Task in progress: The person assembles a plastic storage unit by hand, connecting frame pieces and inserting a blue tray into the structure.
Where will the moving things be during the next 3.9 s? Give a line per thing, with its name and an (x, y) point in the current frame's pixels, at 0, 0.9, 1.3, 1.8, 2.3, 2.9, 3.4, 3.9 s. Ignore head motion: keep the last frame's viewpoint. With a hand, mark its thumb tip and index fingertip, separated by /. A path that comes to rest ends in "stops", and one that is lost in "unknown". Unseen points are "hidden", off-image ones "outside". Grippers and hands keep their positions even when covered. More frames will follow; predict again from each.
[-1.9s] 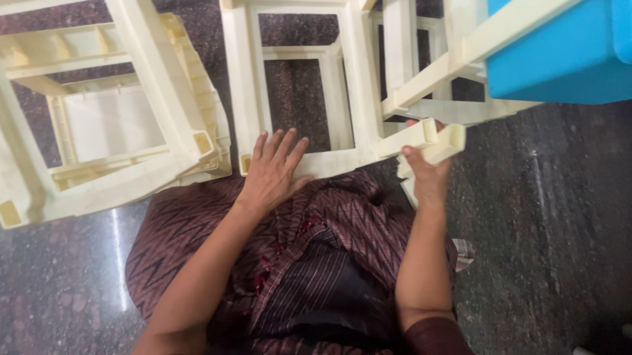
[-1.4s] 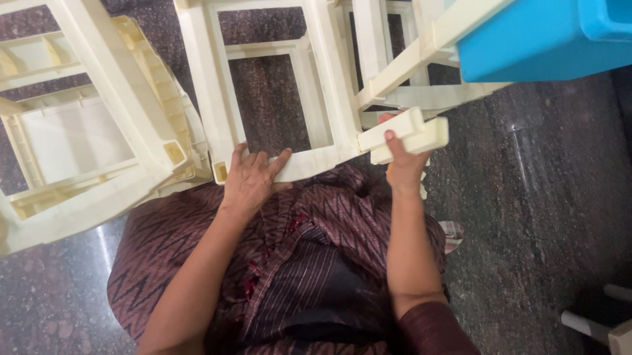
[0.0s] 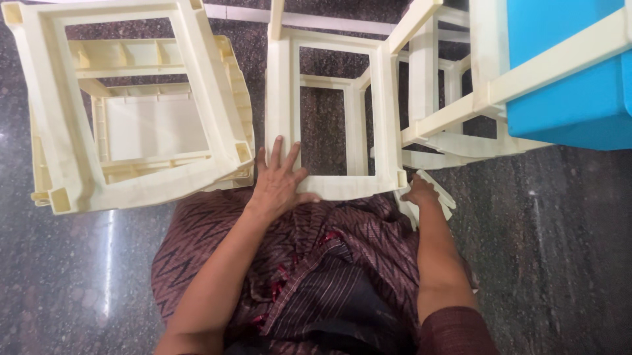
cream rectangular plastic frame: (336, 113) (322, 124) (325, 126) (328, 124) (326, 125) (318, 121) (326, 121) (325, 107)
cream plastic post: (413, 25) (401, 31) (404, 30) (339, 23) hidden hidden hidden (525, 205)
cream plastic post: (276, 18) (276, 18) (276, 18) (276, 18) (288, 13) (262, 20) outside (464, 173)
left hand: (318, 200)/(305, 172) (317, 221)/(293, 196) (320, 221)/(295, 198) (322, 221)/(297, 198) (324, 220)/(300, 198) (327, 214)/(304, 196) (326, 215)/(304, 193) (329, 204)/(311, 169)
right hand: (402, 199)/(415, 174) (411, 20)/(425, 11) (424, 18)/(434, 17) outside outside (273, 8)/outside outside (466, 150)/(480, 135)

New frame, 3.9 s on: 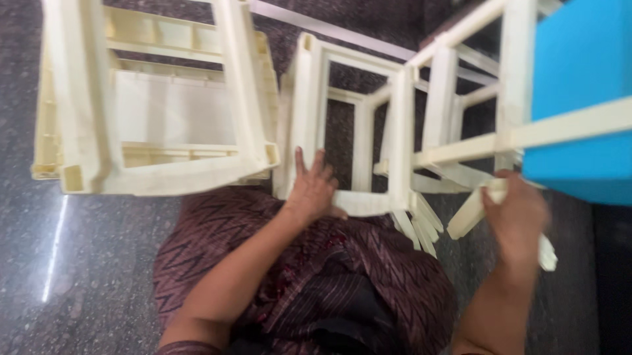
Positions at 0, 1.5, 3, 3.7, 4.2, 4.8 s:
cream rectangular plastic frame: (354, 126) (359, 121) (210, 94) (171, 74) stops
cream plastic frame with posts: (331, 150) (328, 145) (332, 143) (328, 139) (333, 135) (338, 128)
cream plastic post: hidden hidden hidden (291, 174) (305, 168) (333, 168)
left hand: (345, 219)/(331, 183) (296, 195)/(294, 176) (293, 184)/(288, 167) (293, 189)/(288, 167) (293, 188)/(294, 156) (314, 192)/(298, 144)
right hand: (480, 189)/(495, 177) (326, 193)/(318, 157) (243, 186)/(221, 169) (315, 176)/(318, 153) (307, 170)/(312, 159) (345, 166)/(346, 159)

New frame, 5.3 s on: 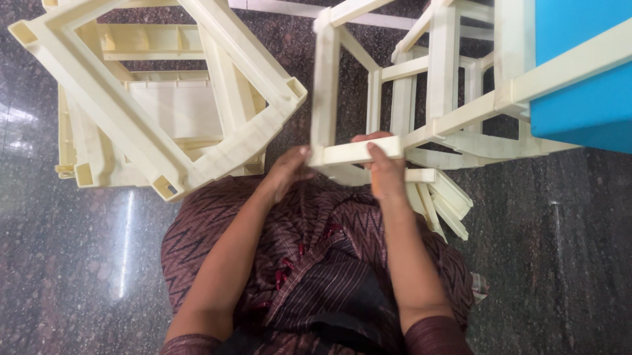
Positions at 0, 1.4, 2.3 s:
cream plastic frame with posts: (348, 104) (347, 111) (336, 119)
cream plastic post: (361, 151) (435, 172) (460, 156)
left hand: (306, 152)/(310, 149) (313, 165)/(320, 149) (317, 156)/(299, 151)
right hand: (368, 145)/(369, 138) (421, 181)/(428, 173) (441, 165)/(456, 155)

